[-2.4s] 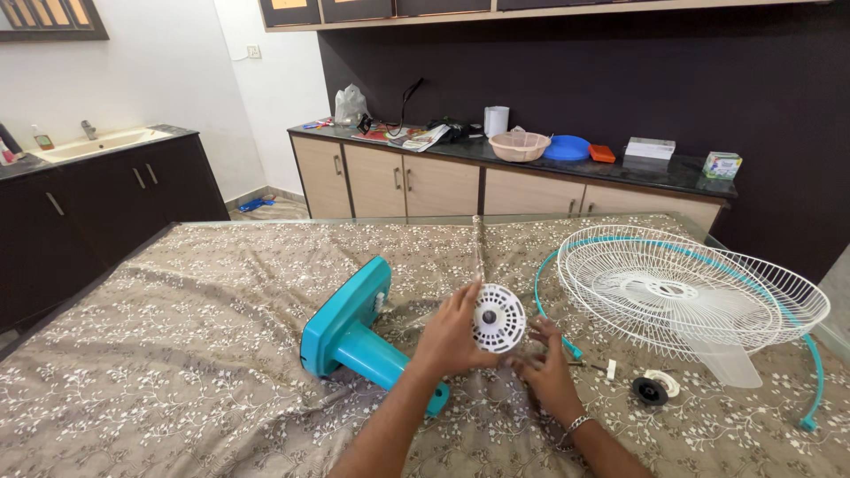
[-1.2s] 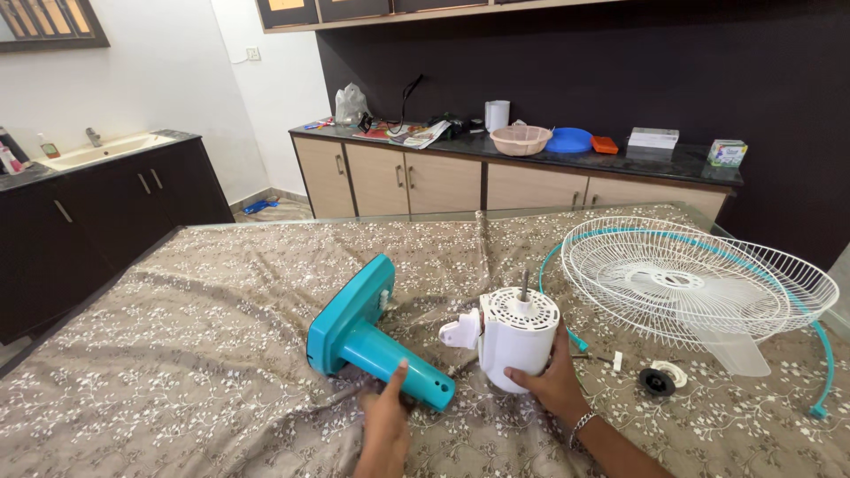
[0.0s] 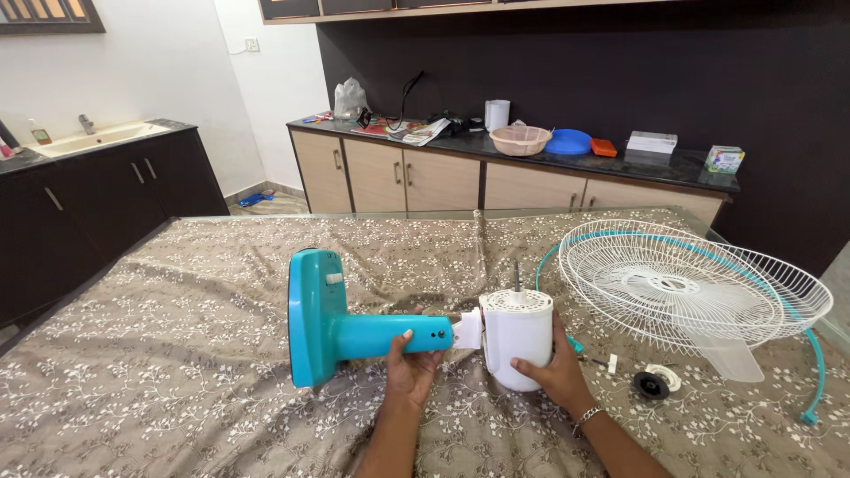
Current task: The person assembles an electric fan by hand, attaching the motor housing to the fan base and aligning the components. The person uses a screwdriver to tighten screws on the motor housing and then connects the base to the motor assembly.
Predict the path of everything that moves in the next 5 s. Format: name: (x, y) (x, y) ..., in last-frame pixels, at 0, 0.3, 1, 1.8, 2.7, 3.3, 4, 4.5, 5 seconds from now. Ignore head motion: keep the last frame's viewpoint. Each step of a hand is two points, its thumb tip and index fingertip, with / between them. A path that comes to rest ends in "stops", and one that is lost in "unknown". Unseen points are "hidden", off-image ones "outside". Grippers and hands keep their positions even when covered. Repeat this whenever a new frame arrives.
teal fan base: (345, 332) (360, 335) (357, 336) (359, 333) (362, 326) (357, 327) (363, 316) stops
left hand: (410, 332)/(419, 311) (428, 334)/(433, 317) (432, 334)/(431, 327) (428, 340)/(431, 326) (424, 329)/(421, 329) (416, 318)/(428, 320) (426, 326)/(426, 329) stops
right hand: (513, 363)/(550, 306) (510, 360)/(545, 305) (509, 347)/(539, 302) (530, 331)/(532, 314) (512, 349)/(532, 318) (513, 351)/(531, 321) (512, 355)/(528, 329) (518, 350)/(536, 324) (514, 354)/(531, 330)

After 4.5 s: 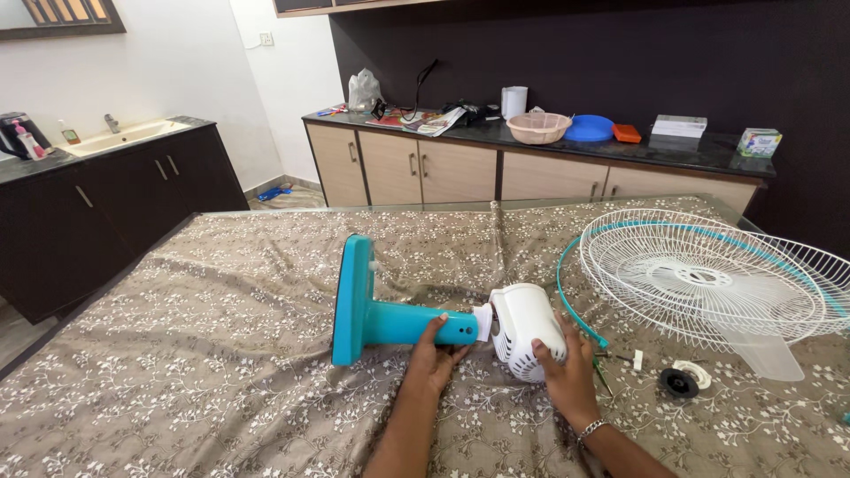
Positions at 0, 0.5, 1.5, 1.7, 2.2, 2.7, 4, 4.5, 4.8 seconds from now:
bolt with white wing knob: (636, 360) (636, 360) (638, 355) (633, 352) (570, 307) (466, 332) (458, 336) stops
right hand: (537, 343)/(556, 317) (533, 347)/(550, 322) (631, 363)/(640, 348) (630, 361)/(637, 345) (566, 319)/(569, 307) (470, 338)/(472, 330) (456, 358)/(463, 315) (460, 359)/(473, 332) (465, 360)/(455, 330)

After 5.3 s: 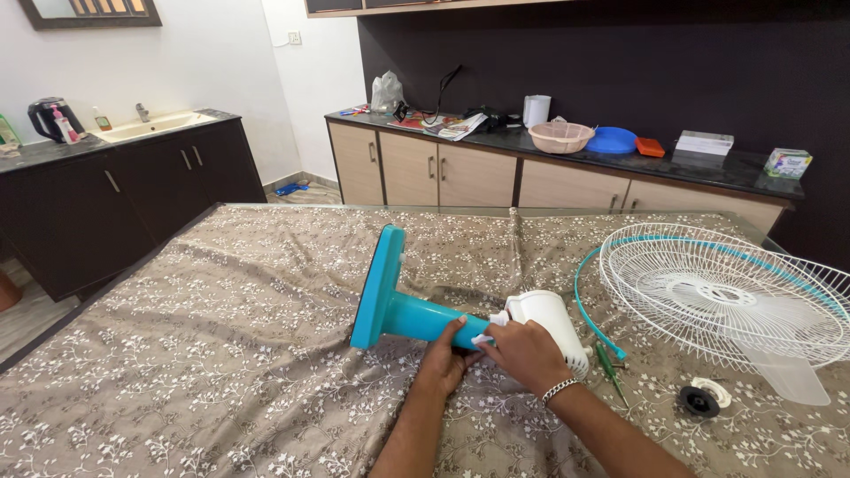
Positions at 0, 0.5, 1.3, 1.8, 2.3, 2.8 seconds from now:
right hand: (480, 344)/(493, 338) (488, 357)/(475, 335) (488, 355)/(478, 329) (478, 346)/(497, 347) (482, 349)/(486, 334) (486, 355)/(481, 333)

